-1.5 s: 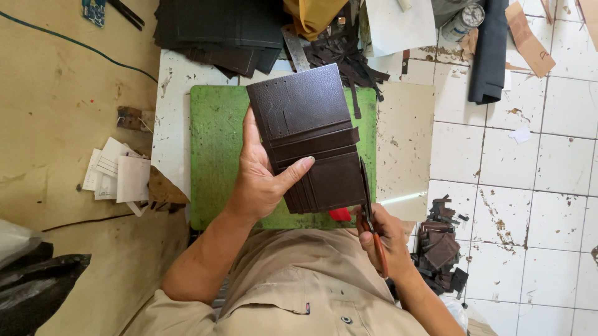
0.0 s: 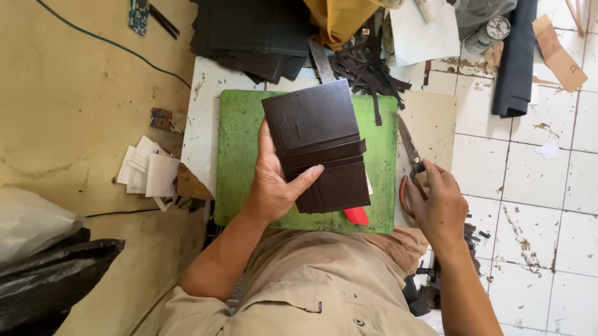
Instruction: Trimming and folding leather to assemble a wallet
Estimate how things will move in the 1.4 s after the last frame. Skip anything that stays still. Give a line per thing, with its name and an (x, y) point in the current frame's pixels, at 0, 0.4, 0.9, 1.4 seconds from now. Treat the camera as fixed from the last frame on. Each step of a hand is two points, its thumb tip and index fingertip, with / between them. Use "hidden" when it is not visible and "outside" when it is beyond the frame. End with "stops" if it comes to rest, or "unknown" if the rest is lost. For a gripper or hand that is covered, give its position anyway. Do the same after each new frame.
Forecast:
dark brown leather wallet: (316, 147) (294, 157) (252, 156) (255, 167)
red utility knife: (353, 209) (353, 209) (353, 209) (361, 171)
left hand: (326, 173)/(279, 109) (305, 183)/(264, 122) (255, 181)/(229, 158) (274, 184)/(276, 155)
right hand: (408, 179)/(425, 160) (407, 168)/(415, 153) (346, 149)/(356, 123) (353, 177)/(376, 159)

